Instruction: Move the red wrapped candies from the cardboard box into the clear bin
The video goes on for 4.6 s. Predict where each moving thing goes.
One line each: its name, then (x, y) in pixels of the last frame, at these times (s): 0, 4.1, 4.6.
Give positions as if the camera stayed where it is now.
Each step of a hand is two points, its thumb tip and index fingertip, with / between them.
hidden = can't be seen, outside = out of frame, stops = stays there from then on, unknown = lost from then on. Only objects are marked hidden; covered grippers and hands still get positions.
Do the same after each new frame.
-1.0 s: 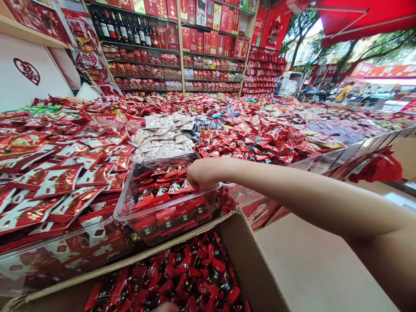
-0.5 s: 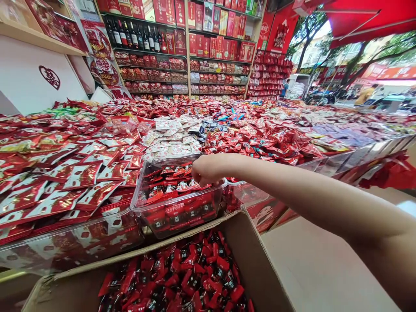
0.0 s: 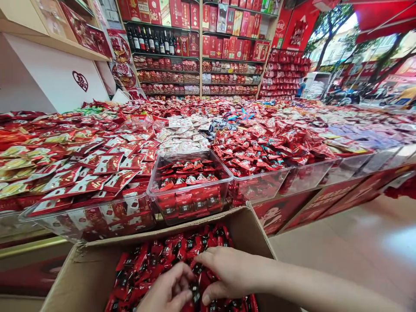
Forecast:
left hand: (191, 292)/(195, 288) outside (202, 266)/(196, 240)
right hand: (204, 309)/(199, 276) outside/(218, 299) (196, 255)/(195, 262)

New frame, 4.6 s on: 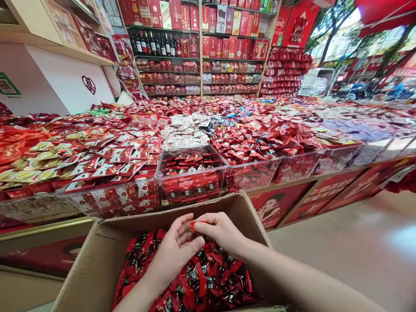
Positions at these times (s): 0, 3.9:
right hand: (195, 224)/(195, 231) (197, 267)/(197, 261)

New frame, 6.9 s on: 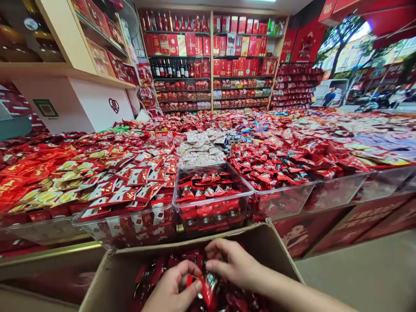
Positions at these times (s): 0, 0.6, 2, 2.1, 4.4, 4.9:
red wrapped candy: (207, 287) (209, 268) (197, 264) (204, 192) hidden hidden
left hand: (205, 279)/(202, 280) (208, 274)/(216, 281) (179, 251)/(186, 247) (185, 254)/(189, 253) unknown
right hand: (208, 270)/(205, 257) (213, 255)/(216, 261) (220, 268)/(210, 263) (214, 199)/(212, 199) (189, 188)/(193, 187) (179, 273)/(180, 267)

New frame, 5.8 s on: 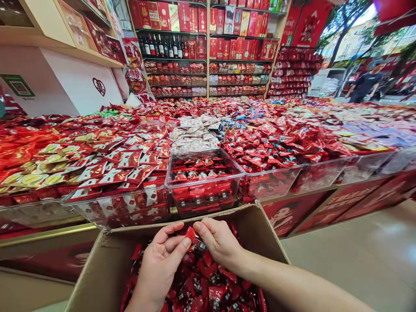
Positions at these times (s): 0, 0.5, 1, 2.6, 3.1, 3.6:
red wrapped candy: (194, 237) (184, 257) (190, 234) (199, 161) hidden hidden
left hand: (191, 238)/(183, 225) (187, 236)/(194, 231) (192, 245)/(183, 224) unknown
right hand: (197, 227)/(203, 241) (190, 258)/(184, 251) (194, 234)/(196, 238) (202, 166)/(202, 167) (194, 167)/(191, 168) (199, 250)/(204, 250)

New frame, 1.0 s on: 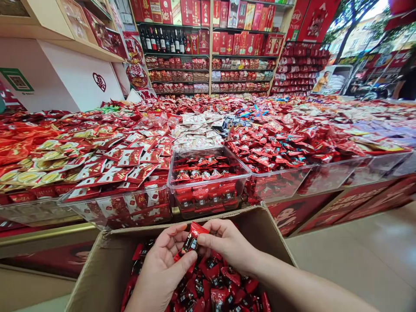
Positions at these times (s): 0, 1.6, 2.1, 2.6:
red wrapped candy: (194, 237) (202, 160) hidden hidden
right hand: (199, 239)/(200, 242) (206, 165)/(205, 166) (198, 166)/(195, 167) (203, 253)/(207, 253)

